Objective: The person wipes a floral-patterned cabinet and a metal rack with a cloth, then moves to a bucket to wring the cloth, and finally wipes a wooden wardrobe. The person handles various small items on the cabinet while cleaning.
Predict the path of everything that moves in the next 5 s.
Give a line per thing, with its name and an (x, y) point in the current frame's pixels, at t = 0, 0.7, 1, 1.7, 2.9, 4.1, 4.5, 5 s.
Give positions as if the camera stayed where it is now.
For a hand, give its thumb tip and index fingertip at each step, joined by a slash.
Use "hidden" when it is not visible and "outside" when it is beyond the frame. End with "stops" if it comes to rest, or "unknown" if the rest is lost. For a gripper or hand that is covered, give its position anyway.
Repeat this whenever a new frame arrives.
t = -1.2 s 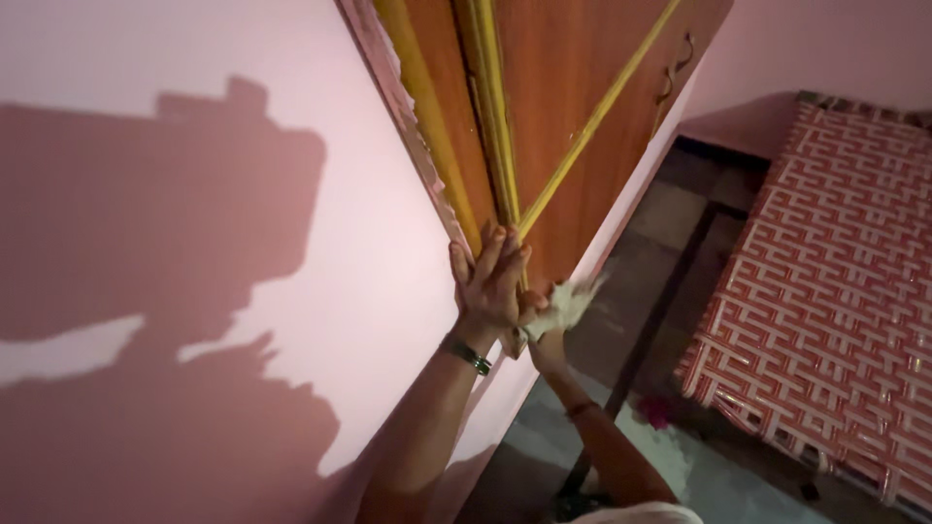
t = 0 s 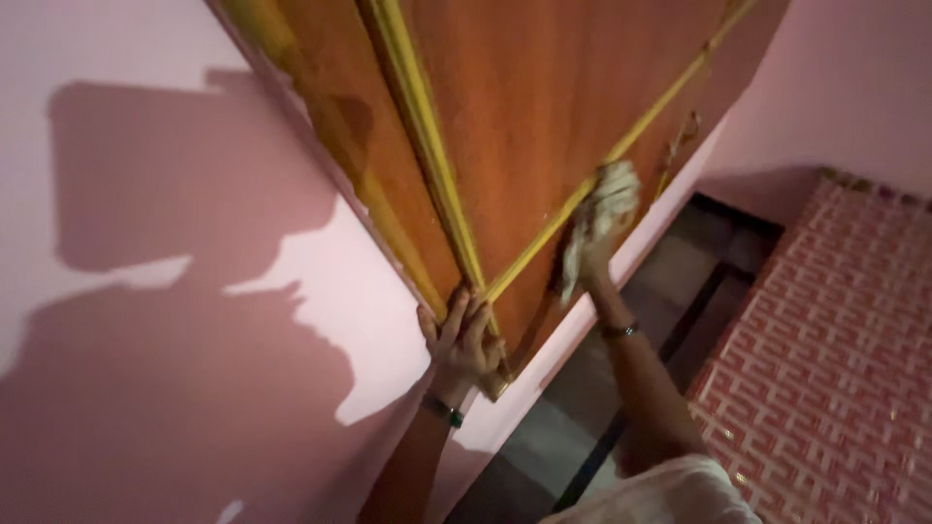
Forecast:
beige cleaning cloth: (604, 215) (630, 169) (638, 160) (633, 177) (565, 341) (674, 135) (670, 242) outside
left hand: (498, 339)/(482, 307) (482, 327)/(463, 315) (470, 330)/(454, 318) (490, 321)/(465, 303) (511, 330)/(499, 298) (705, 154)/(704, 116) (732, 159)/(730, 130) (727, 268)/(723, 241)
right hand: (583, 231)/(602, 212) (640, 236)/(657, 222) (638, 235)/(656, 221) (624, 267)/(642, 250) (547, 314)/(565, 294) (637, 171)/(629, 152) (669, 210)/(663, 198) outside

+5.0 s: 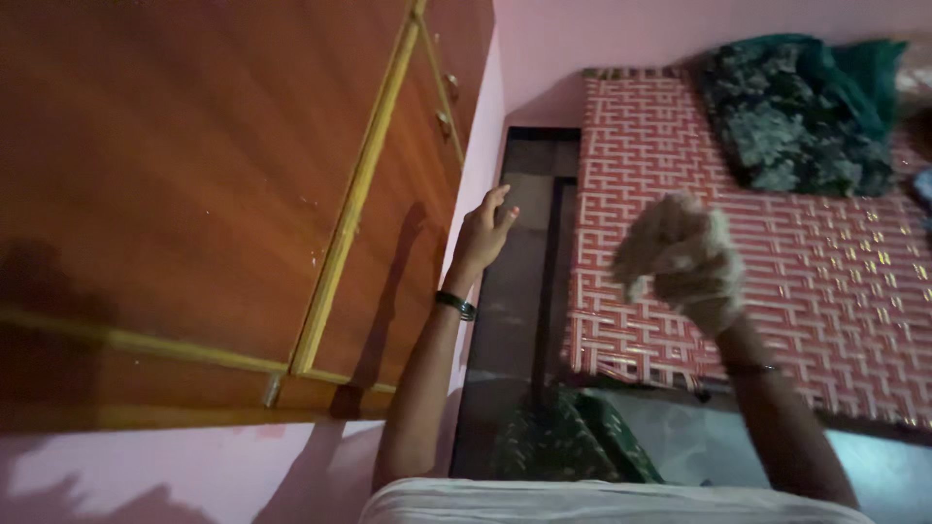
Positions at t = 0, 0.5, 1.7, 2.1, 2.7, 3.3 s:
beige cleaning cloth: (677, 255) outside (784, 210) (742, 163) outside outside
left hand: (517, 206)/(504, 183) (557, 224)/(549, 204) (731, 183)/(720, 183) (700, 110)/(699, 112) outside outside
right hand: (668, 245)/(670, 256) outside (855, 177)/(812, 162) (804, 143)/(788, 142) outside outside

